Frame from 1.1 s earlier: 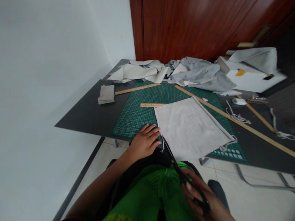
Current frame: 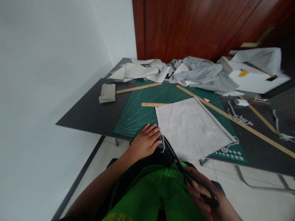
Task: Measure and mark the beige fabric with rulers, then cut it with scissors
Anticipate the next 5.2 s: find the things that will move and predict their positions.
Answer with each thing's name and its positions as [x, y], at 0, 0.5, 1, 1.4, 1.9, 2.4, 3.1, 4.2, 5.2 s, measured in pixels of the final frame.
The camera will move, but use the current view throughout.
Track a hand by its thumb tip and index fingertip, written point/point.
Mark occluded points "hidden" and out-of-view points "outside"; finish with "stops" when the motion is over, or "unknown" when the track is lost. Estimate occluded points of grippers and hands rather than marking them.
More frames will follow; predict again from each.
right hand: [193, 179]/[183, 170] [192, 175]/[181, 166] [193, 176]/[183, 169] [191, 173]/[180, 166] [194, 175]/[183, 167] [181, 173]/[177, 165] [178, 176]/[173, 166] stops

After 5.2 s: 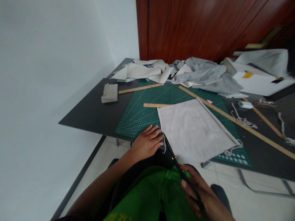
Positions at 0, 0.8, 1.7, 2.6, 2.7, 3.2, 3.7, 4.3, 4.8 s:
black tailor's scissors: [177, 166] [179, 165] [179, 164] [177, 158] [177, 158] [177, 159] [177, 158] [175, 156] [175, 156]
left hand: [162, 143]/[164, 137] [162, 142]/[163, 135] [161, 140]/[164, 132] [160, 140]/[163, 133] [160, 140]/[163, 133] [159, 138]/[163, 130] [160, 139]/[163, 133] [159, 138]/[163, 131] [158, 133]/[162, 125]
right hand: [181, 179]/[176, 169] [184, 180]/[177, 168] [189, 176]/[181, 168] [186, 167]/[178, 161] [185, 167]/[178, 160] [185, 169]/[177, 163] [185, 168]/[178, 162] [187, 164]/[177, 159] [184, 165]/[176, 159]

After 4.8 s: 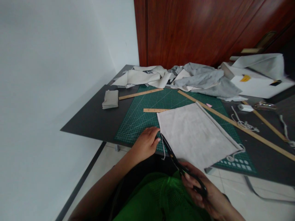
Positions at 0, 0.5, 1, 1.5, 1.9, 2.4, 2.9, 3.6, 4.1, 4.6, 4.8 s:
black tailor's scissors: [176, 162] [176, 162] [176, 162] [174, 159] [173, 158] [173, 158] [174, 158] [174, 157] [172, 155] stops
right hand: [185, 172]/[178, 165] [184, 172]/[177, 165] [185, 171]/[178, 165] [183, 167]/[176, 160] [181, 165]/[174, 160] [182, 167]/[174, 162] [182, 167]/[175, 161] [182, 164]/[175, 159] stops

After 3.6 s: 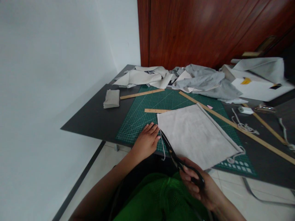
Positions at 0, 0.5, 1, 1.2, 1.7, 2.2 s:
left hand: [159, 137]/[161, 129] [159, 137]/[161, 129] [159, 137]/[161, 129] [159, 137]/[160, 129] [159, 136]/[164, 126] [155, 145]/[160, 137]
right hand: [184, 165]/[176, 160] [184, 164]/[176, 159] [183, 163]/[176, 159] [184, 163]/[176, 158] [184, 165]/[177, 161] [192, 176]/[183, 169]

